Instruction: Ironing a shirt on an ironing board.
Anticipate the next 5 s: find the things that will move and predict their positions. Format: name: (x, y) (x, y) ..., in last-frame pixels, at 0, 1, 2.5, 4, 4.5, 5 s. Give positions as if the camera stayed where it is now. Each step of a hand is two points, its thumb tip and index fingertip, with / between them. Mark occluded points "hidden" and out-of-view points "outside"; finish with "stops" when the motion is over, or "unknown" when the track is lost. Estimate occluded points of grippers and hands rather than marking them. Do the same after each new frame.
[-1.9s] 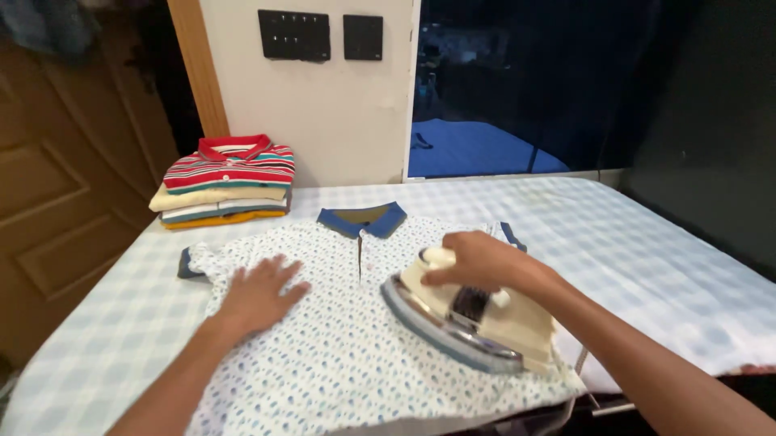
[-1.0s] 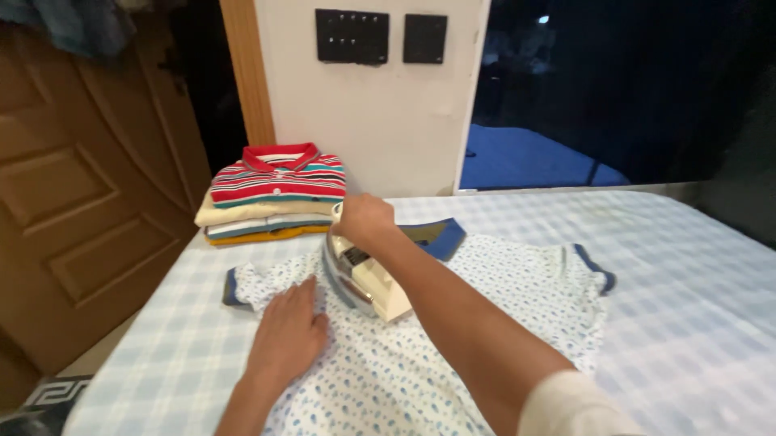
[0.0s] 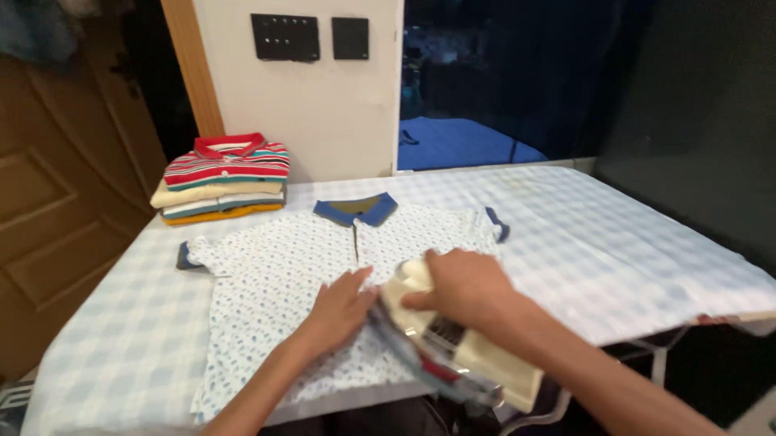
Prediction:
cream clothes iron: (451, 339) (465, 219) (487, 308) (283, 295) (300, 306) (513, 300)
left hand: (372, 293)/(368, 271) (423, 249)/(409, 226) (383, 341)/(364, 305) (192, 333)/(183, 290) (204, 319)/(191, 289) (382, 314)/(365, 287)
right hand: (406, 307)/(435, 271) (440, 191)/(461, 185) (446, 295)/(462, 258) (234, 290)/(251, 242) (251, 302)/(279, 262) (468, 296)/(478, 257)

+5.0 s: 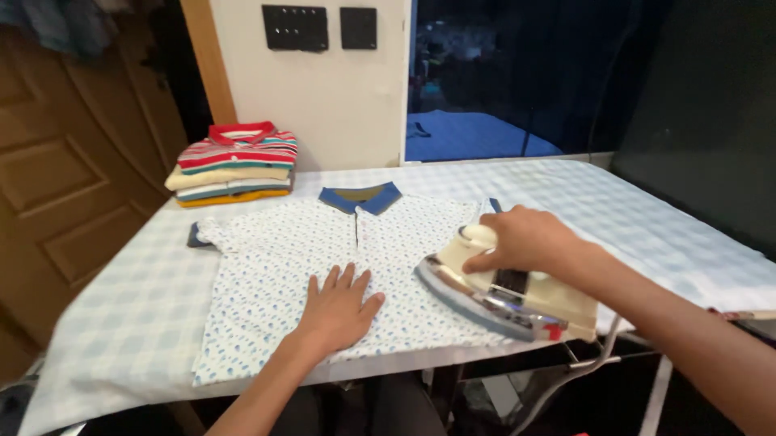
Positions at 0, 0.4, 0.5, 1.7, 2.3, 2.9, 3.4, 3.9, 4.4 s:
cream clothes iron: (509, 287) (420, 284) (350, 287) (378, 277) (411, 273) (297, 283) (308, 298) (379, 285) (443, 297)
left hand: (379, 297)/(365, 271) (300, 299)/(294, 272) (268, 297)/(266, 265) (257, 301)/(255, 276) (255, 299)/(246, 266) (212, 282)/(196, 261) (252, 275)/(238, 259) (289, 303)/(268, 281) (371, 296)/(365, 264)
right hand: (462, 281)/(477, 244) (380, 276)/(398, 249) (307, 281)/(328, 247) (339, 272)/(359, 238) (369, 261)/(386, 237) (249, 269)/(285, 247) (256, 273)/(281, 245) (337, 266)/(367, 243) (401, 269)/(434, 247)

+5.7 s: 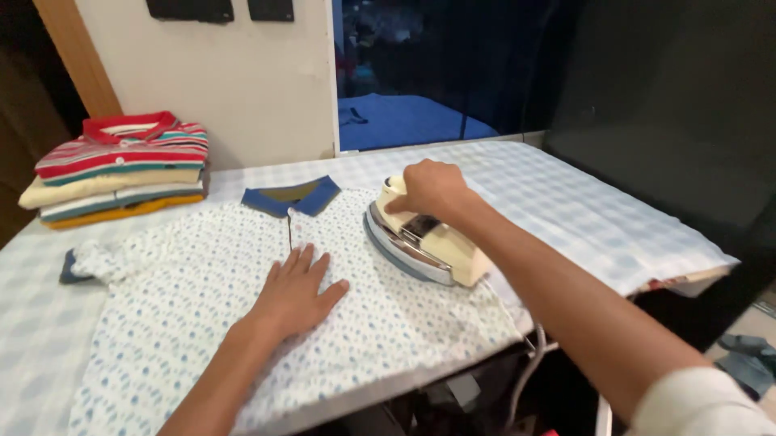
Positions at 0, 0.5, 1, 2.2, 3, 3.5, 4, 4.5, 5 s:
cream clothes iron: (427, 236) (405, 221) (384, 219) (550, 242) stops
white blue-dotted polo shirt: (303, 297) (303, 297) (303, 297) (303, 297) (276, 297) (266, 332) (192, 368) (169, 351) (256, 265)
left hand: (344, 285)/(322, 254) (324, 276)/(301, 246) (315, 281)/(291, 251) (360, 273)/(338, 239) (289, 284)/(274, 254) (142, 224)/(214, 237) outside outside (59, 198)/(56, 205)
right hand: (389, 216)/(419, 198) (366, 201)/(388, 180) (342, 200)/(373, 177) (384, 249)/(397, 204) (399, 238)/(425, 225) (174, 265)/(188, 273) (225, 240)/(226, 238) (187, 249)/(176, 237) (363, 127)/(352, 148)

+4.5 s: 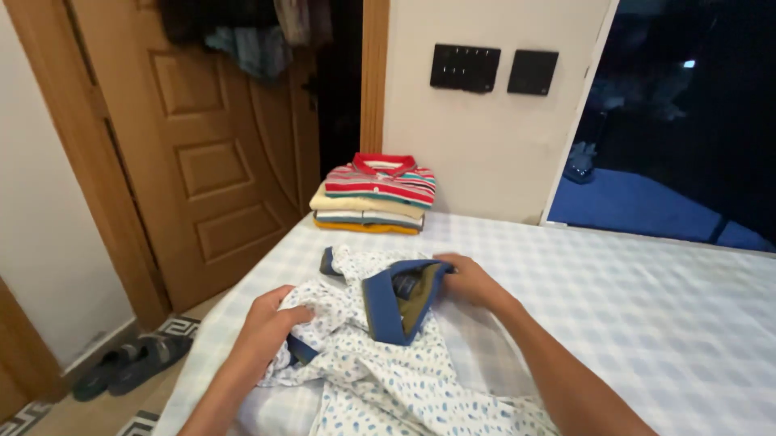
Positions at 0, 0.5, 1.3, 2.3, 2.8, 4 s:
white blue-dotted polo shirt: (388, 357) (491, 316) (491, 314) (537, 362) (518, 348) (524, 264)
left hand: (311, 310)/(318, 298) (392, 217)/(386, 220) (538, 308)/(493, 332) (463, 341)/(487, 319) (467, 282)/(434, 275) (467, 278)/(460, 276)
right hand: (438, 279)/(429, 265) (674, 220)/(649, 237) (587, 322)/(602, 361) (677, 359)/(644, 351) (601, 320)/(638, 340) (597, 308)/(610, 308)

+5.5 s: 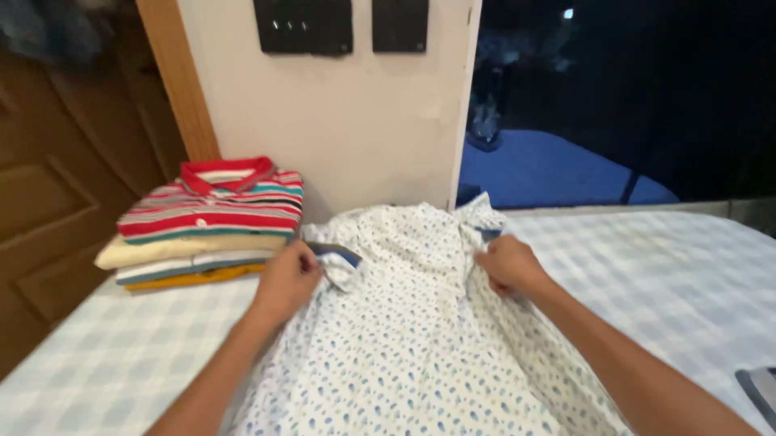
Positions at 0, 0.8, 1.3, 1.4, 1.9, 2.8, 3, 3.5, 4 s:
white blue-dotted polo shirt: (406, 327) (414, 321) (413, 302) (413, 303) (407, 340) stops
left hand: (320, 269)/(310, 266) (317, 427)/(282, 423) outside/(239, 422) outside outside (316, 292)/(313, 262) (366, 305)/(347, 301) (357, 378)/(325, 336) outside
right hand: (473, 251)/(487, 261) (572, 375)/(617, 376) (634, 405)/(659, 384) (654, 430)/(665, 390) (554, 407)/(554, 369) (508, 277)/(521, 258) (475, 285)/(484, 267) (456, 360)/(456, 335) outside/(539, 412)

